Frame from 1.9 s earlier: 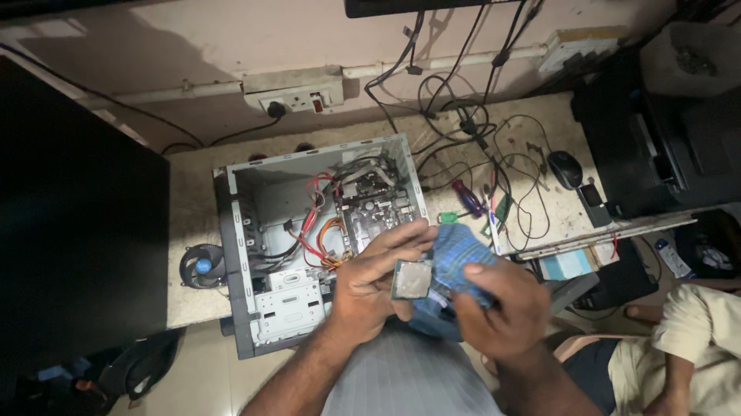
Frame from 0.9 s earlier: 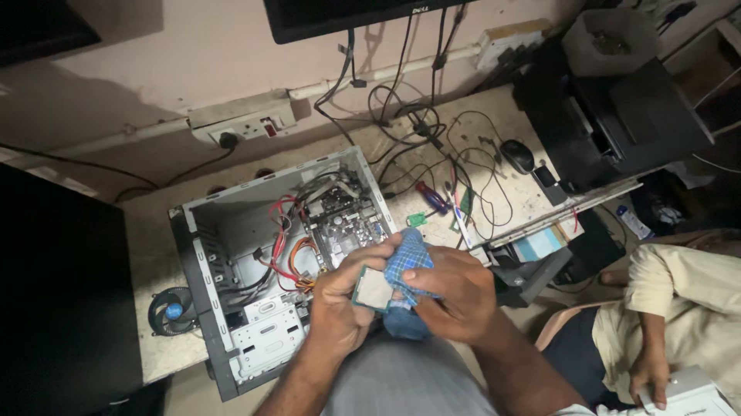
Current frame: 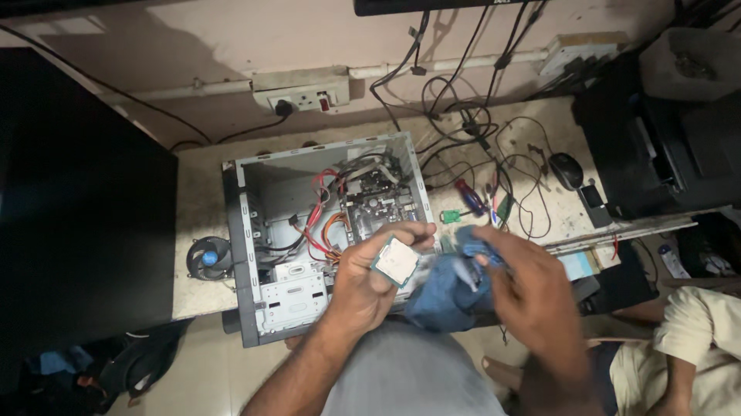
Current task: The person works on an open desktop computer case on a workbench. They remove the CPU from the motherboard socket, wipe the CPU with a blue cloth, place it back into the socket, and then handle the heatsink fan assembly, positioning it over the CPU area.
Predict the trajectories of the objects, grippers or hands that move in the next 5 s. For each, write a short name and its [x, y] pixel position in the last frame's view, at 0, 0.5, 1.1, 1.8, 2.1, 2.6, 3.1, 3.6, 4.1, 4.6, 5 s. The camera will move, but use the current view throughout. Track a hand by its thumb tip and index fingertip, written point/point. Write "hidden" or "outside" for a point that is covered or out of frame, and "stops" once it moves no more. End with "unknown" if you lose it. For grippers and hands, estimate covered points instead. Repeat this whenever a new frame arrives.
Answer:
square CPU chip: [396, 261] [409, 266] [424, 261] [424, 261] [423, 256] [419, 264] [411, 255] [413, 257] [413, 247] [409, 243] [408, 237]
blue checked cloth: [454, 289] [511, 313] [553, 332] [519, 305] [483, 294] [466, 276] [473, 285] [462, 280] [456, 265] [465, 260] [454, 256]
thermal paste syringe: hidden hidden hidden hidden hidden hidden hidden hidden hidden [511, 223] [483, 175]
left hand: [382, 281]/[413, 240] [404, 292]/[426, 247] [413, 289]/[441, 244] [404, 290]/[443, 246] [408, 284]/[440, 240] [408, 293]/[434, 248] [401, 286]/[428, 240] [404, 288]/[431, 245] [407, 272]/[428, 231] [406, 261]/[423, 230] [402, 250]/[422, 224]
right hand: [493, 272]/[487, 232] [561, 285]/[574, 267] [607, 338]/[603, 313] [557, 297]/[527, 295] [480, 287]/[471, 274] [453, 280]/[454, 262] [462, 272]/[463, 257] [469, 266]/[458, 251] [461, 260]/[451, 252] [473, 250]/[461, 241] [463, 251]/[451, 235]

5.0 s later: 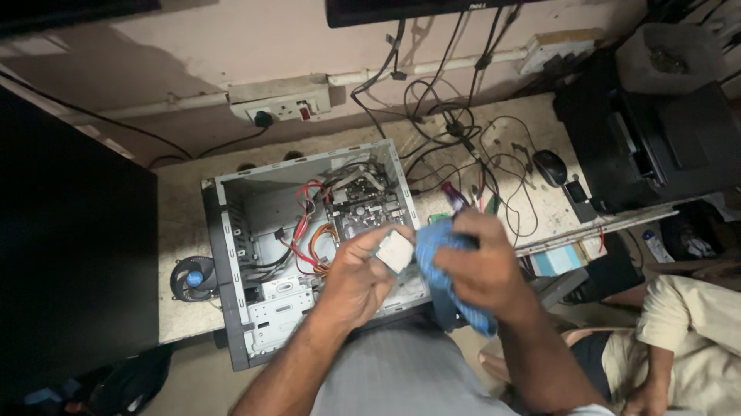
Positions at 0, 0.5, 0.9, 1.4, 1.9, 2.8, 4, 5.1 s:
square CPU chip: [395, 251] [392, 249] [382, 248] [405, 265] [409, 266] [395, 252] [388, 227] [431, 279]
blue checked cloth: [442, 268] [444, 266] [446, 271] [438, 276] [439, 286] [430, 281] [423, 271] [442, 255]
left hand: [389, 265]/[408, 236] [377, 258]/[403, 232] [379, 261]/[394, 231] [405, 293]/[410, 241] [417, 291]/[414, 240] [400, 276]/[401, 228] [391, 250]/[396, 211] [429, 305]/[438, 265]
right hand: [451, 261]/[438, 247] [456, 239]/[444, 227] [452, 238]/[442, 226] [441, 262]/[429, 253] [440, 269]/[429, 265] [425, 269]/[417, 263] [423, 252]/[415, 246] [440, 240]/[443, 223]

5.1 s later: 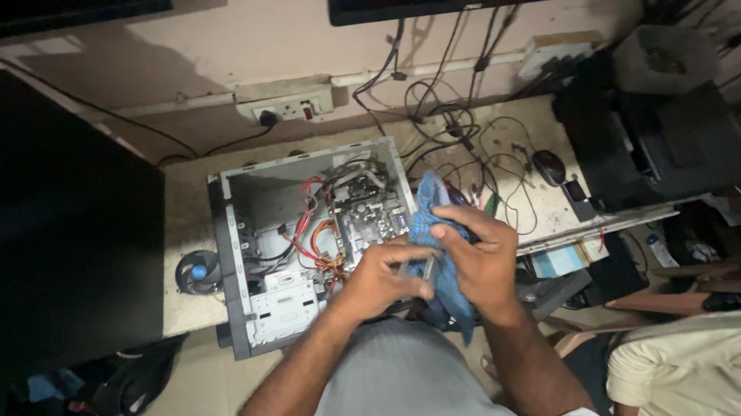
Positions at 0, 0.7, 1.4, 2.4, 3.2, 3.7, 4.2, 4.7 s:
square CPU chip: [430, 270] [416, 251] [416, 247] [390, 258] [375, 235] [376, 230] [374, 222] [372, 212]
blue checked cloth: [441, 248] [437, 246] [437, 246] [410, 250] [406, 269] [408, 248] stops
left hand: [427, 296]/[436, 256] [417, 275]/[424, 239] [414, 264]/[422, 237] [395, 275]/[395, 246] [386, 259]/[383, 214] [385, 257]/[381, 209] [380, 246]/[379, 201] [379, 239]/[377, 193]
right hand: [438, 230]/[441, 214] [736, 396]/[687, 369] [577, 270]/[569, 264] [420, 258]/[427, 229] [393, 241]/[389, 232] [404, 232]/[384, 216] [404, 218]/[383, 204] [403, 216]/[378, 204]

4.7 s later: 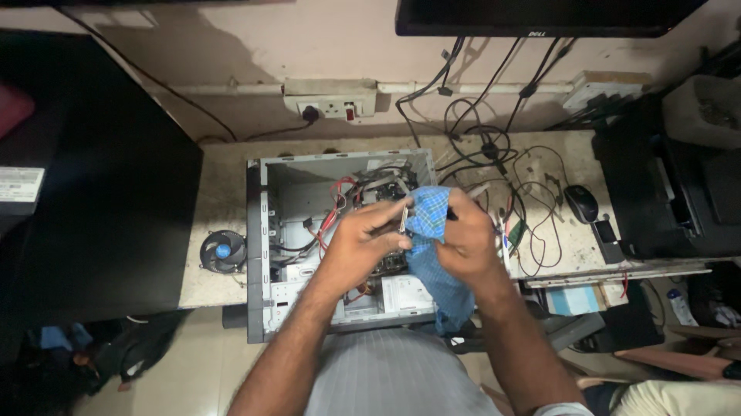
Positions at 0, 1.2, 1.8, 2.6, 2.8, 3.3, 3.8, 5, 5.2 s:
square CPU chip: [404, 220] [410, 229] [413, 241] [395, 215] [392, 213] [396, 213] [396, 208] [401, 206] hidden
blue checked cloth: [435, 257] [437, 251] [434, 253] [423, 260] [419, 262] [423, 265] stops
left hand: [407, 247]/[411, 202] [405, 246]/[406, 189] [406, 261]/[416, 210] [398, 240]/[403, 198] [396, 238]/[400, 197] [399, 234]/[401, 194] [401, 229]/[400, 192] [406, 227]/[405, 195] [415, 231]/[413, 200]
right hand: [435, 228]/[413, 213] [444, 222]/[427, 202] [445, 210]/[435, 195] [417, 221]/[414, 210] [412, 221]/[408, 211] [414, 213]/[411, 204] [406, 218]/[409, 211] [421, 219]/[418, 206] [424, 216]/[420, 202]

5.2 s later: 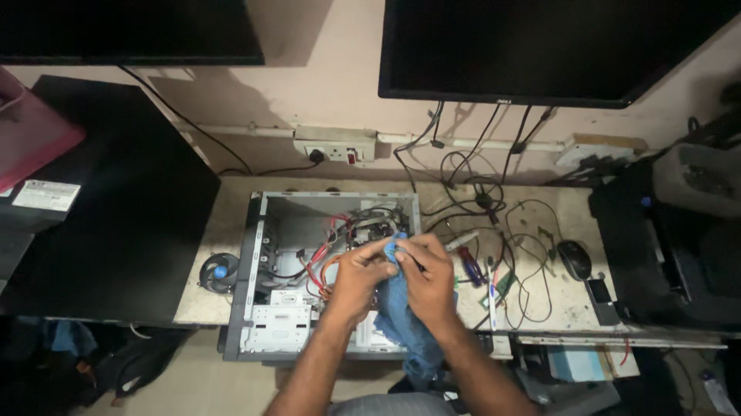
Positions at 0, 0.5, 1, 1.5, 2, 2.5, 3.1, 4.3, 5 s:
square CPU chip: hidden hidden hidden [392, 266] [397, 266] [388, 265] [377, 258] [394, 259] [386, 257]
blue checked cloth: [402, 306] [425, 303] [423, 313] [408, 338] [410, 330] [407, 307] [427, 303] [408, 327] [404, 323]
left hand: [394, 269]/[395, 240] [370, 273]/[378, 251] [371, 280]/[380, 255] [399, 283]/[402, 251] [402, 286]/[403, 250] [388, 284]/[393, 252] [379, 274]/[386, 243] [392, 274]/[370, 215] [382, 269]/[370, 212]
right hand: [398, 254]/[396, 242] [369, 287]/[372, 257] [370, 296]/[374, 270] [408, 294]/[403, 278] [413, 295]/[414, 279] [400, 292]/[399, 274] [384, 285]/[379, 266] [411, 281]/[405, 260] [403, 278]/[395, 256]

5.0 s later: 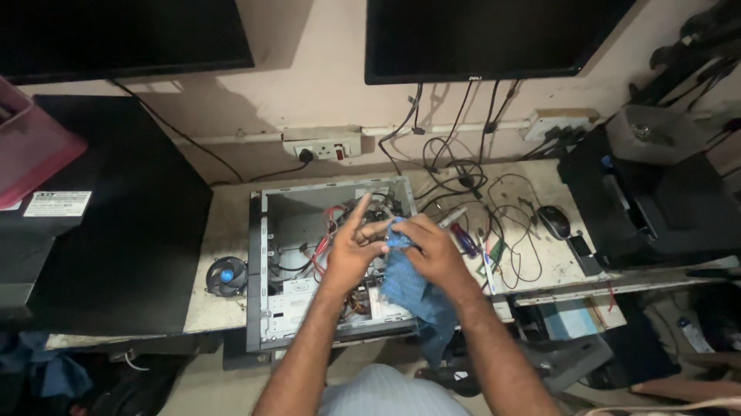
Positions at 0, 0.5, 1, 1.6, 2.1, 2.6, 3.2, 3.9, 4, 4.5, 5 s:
square CPU chip: [388, 235] [392, 235] [394, 243] [398, 249] [401, 247] [403, 241] [395, 248] stops
left hand: [386, 246]/[367, 195] [388, 247]/[364, 196] [388, 259]/[369, 206] [390, 259]/[377, 209] [395, 258]/[378, 208] [399, 250]/[383, 202] [392, 258]/[374, 206] [384, 259]/[359, 202] [386, 260]/[361, 201] stops
right hand: [408, 249]/[398, 229] [424, 240]/[420, 226] [410, 241]/[404, 232] [409, 240]/[401, 234] [413, 237]/[409, 229] [418, 237]/[409, 229] [416, 246]/[396, 234] [422, 244]/[406, 229] [421, 245]/[405, 229] [422, 253]/[403, 231] [419, 253]/[401, 232]

